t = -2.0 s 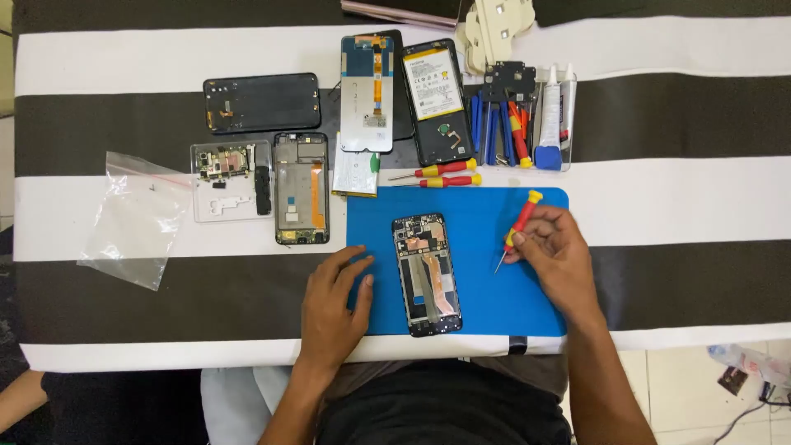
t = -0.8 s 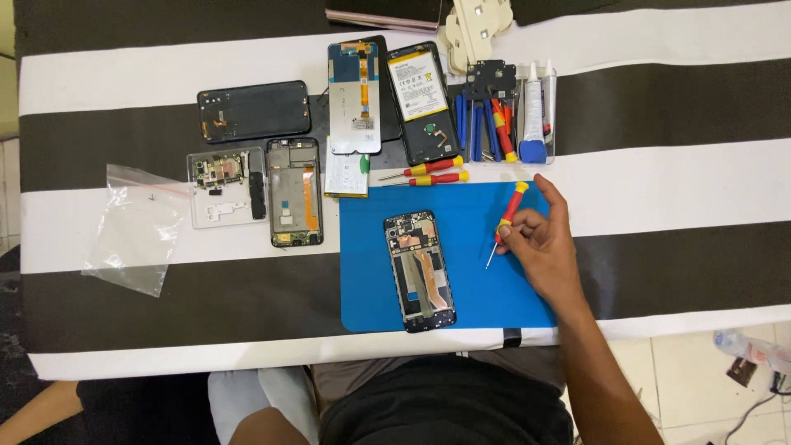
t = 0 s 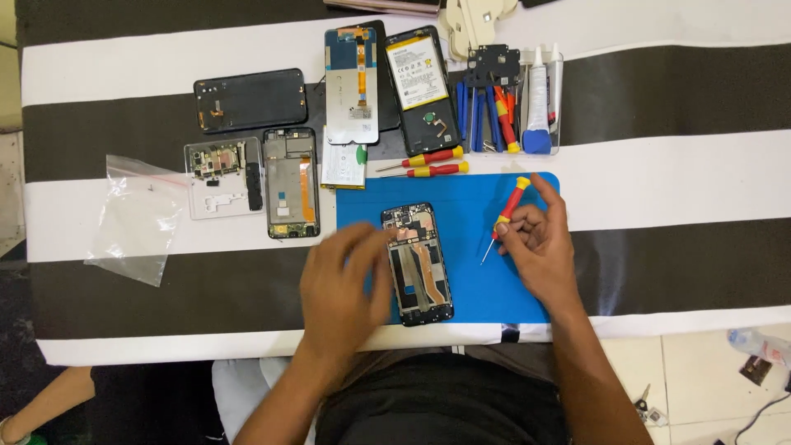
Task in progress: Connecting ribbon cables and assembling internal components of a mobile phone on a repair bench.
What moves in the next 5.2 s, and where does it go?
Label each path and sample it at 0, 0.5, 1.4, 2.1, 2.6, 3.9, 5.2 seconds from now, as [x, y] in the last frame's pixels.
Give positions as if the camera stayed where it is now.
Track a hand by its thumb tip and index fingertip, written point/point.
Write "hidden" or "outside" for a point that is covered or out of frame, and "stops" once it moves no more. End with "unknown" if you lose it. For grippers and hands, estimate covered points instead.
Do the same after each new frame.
opened phone with motherboard and ribbon cables: [418, 263] [419, 263] [438, 261] [440, 265] [442, 267] [431, 274] [422, 267]
red and yellow screwdriver: [507, 214] [459, 216] [459, 216] [474, 216] [446, 182] stops
small round green sensor with flex cable: [431, 120] [431, 120] [431, 120] [431, 120] [431, 120] [426, 145] [406, 225]
left hand: [379, 261]/[388, 242] [393, 230]/[381, 206] [385, 247]/[375, 244] [373, 238]/[375, 212] [402, 260]/[382, 245] [394, 266]/[384, 211] [381, 242]/[384, 227]
right hand: [500, 227]/[533, 175] [447, 272]/[455, 264] [460, 240]/[460, 237] [491, 217]/[491, 214] [439, 129]/[443, 119] [440, 140]/[438, 127] [416, 217]/[406, 214]

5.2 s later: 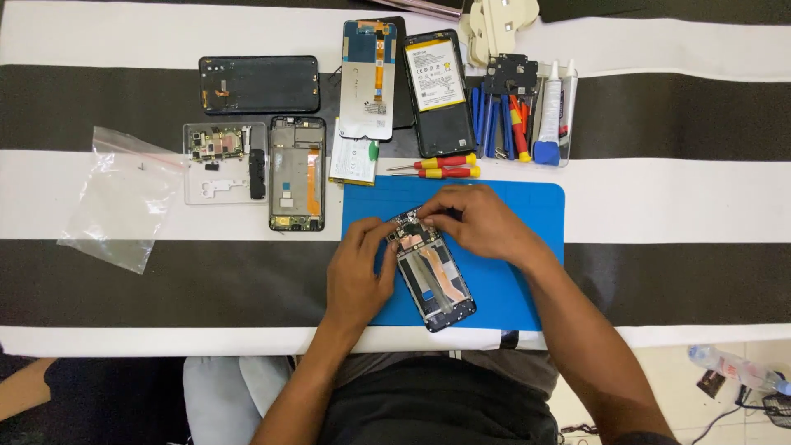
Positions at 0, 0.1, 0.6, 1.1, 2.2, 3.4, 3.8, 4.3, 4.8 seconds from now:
left hand: [391, 240]/[396, 225] [394, 240]/[400, 225] [386, 239]/[400, 226] [374, 240]/[396, 230] [388, 249]/[412, 244] [410, 240]/[410, 233] stops
right hand: [428, 217]/[418, 214] [430, 218]/[419, 212] [428, 216]/[421, 213] [439, 204]/[432, 205] [440, 220]/[432, 217] [432, 238]/[424, 222] [439, 227]/[431, 219] [437, 231]/[432, 218] [434, 235]/[431, 214]

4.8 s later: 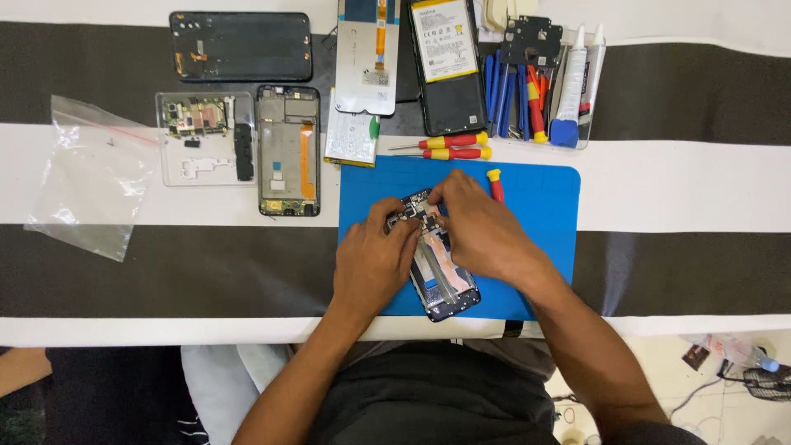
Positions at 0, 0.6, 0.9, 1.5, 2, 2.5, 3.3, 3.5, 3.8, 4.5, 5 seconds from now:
red and yellow screwdriver: [497, 192] [497, 192] [497, 192] [497, 192] [507, 211] [479, 201] [499, 202] stops
left hand: [415, 229]/[411, 226] [418, 228]/[416, 225] [417, 229]/[427, 219] [420, 232]/[429, 219] [417, 232]/[436, 217] [418, 232]/[435, 217] [419, 232]/[435, 216] [419, 232]/[434, 217] stops
right hand: [439, 223]/[436, 200] [442, 220]/[439, 196] [441, 220]/[437, 194] [446, 217]/[443, 197] [493, 211]/[508, 205] [470, 219]/[467, 207] [451, 239]/[441, 229] [448, 237]/[441, 227] [449, 239]/[441, 227] stops

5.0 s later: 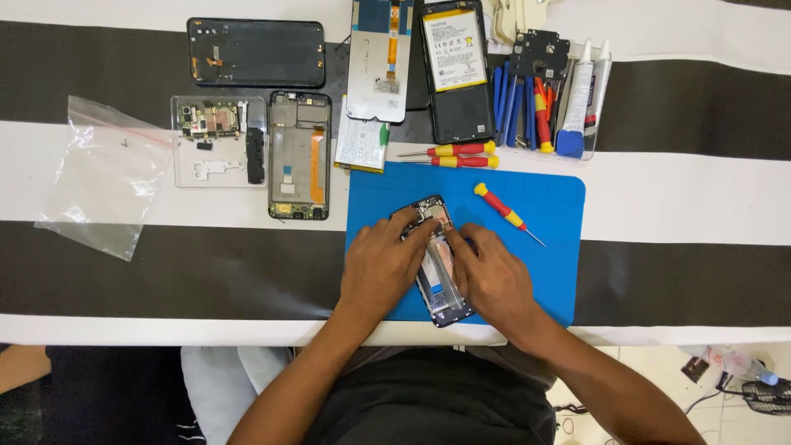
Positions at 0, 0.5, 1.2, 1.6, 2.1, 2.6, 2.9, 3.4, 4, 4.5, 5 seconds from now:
left hand: [426, 234]/[433, 225] [428, 234]/[428, 224] [424, 232]/[427, 224] [425, 233]/[427, 229] [425, 234]/[426, 232] [425, 234]/[425, 232] [424, 234]/[425, 232] [423, 232]/[426, 229] [420, 235]/[422, 228] [421, 245]/[439, 229] [412, 244]/[438, 225]
right hand: [458, 246]/[446, 233] [460, 234]/[452, 227] [454, 225]/[455, 220] [451, 225]/[455, 222] [448, 224]/[453, 222] [447, 225]/[451, 221] [449, 224]/[452, 221] [451, 223]/[454, 224] [443, 216]/[450, 222] [450, 227]/[457, 228] [451, 227]/[456, 229]

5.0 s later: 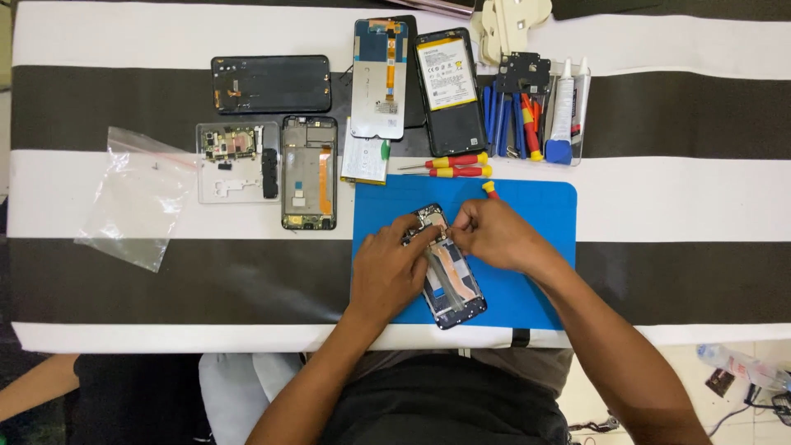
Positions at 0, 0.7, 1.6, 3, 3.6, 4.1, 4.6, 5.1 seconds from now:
red and yellow screwdriver: [492, 193] [492, 193] [505, 217] [506, 221] [498, 196] [503, 220] stops
small round green sensor with flex cable: hidden [431, 246] [438, 227] stops
left hand: [414, 251]/[438, 233] [401, 261]/[426, 242] [386, 276]/[404, 244] [414, 286]/[442, 264] [404, 273]/[432, 269] [412, 272]/[424, 271] [434, 292]/[414, 253] [416, 271]/[406, 239]
right hand: [450, 235]/[456, 237] [454, 266]/[452, 249] [508, 238]/[502, 229] [465, 302]/[454, 297] [485, 203]/[494, 184] unknown

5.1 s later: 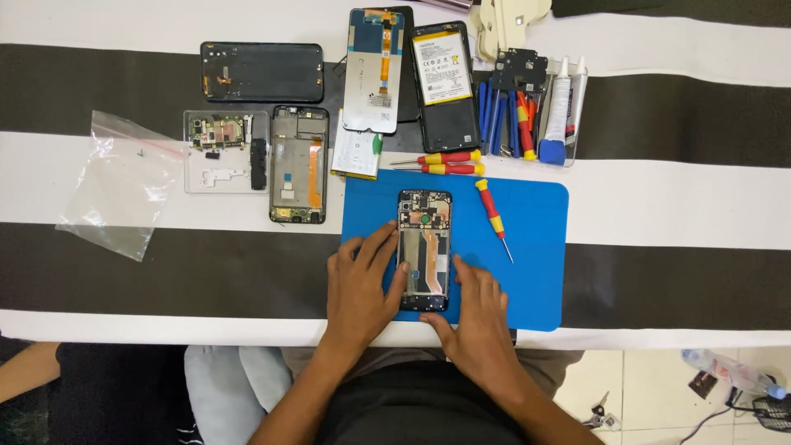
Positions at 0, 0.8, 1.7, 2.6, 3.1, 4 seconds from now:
red and yellow screwdriver: [494, 219] [494, 219] [496, 216] [499, 216] [477, 223] [503, 212]
left hand: [405, 266]/[397, 233] [413, 282]/[422, 248] [419, 256]/[424, 232] [416, 245]/[428, 218] stops
right hand: [422, 314]/[450, 260] [419, 334]/[418, 292] [473, 219]/[490, 197] [488, 216]/[482, 206] [461, 222]/[461, 226] [485, 211]/[479, 209]

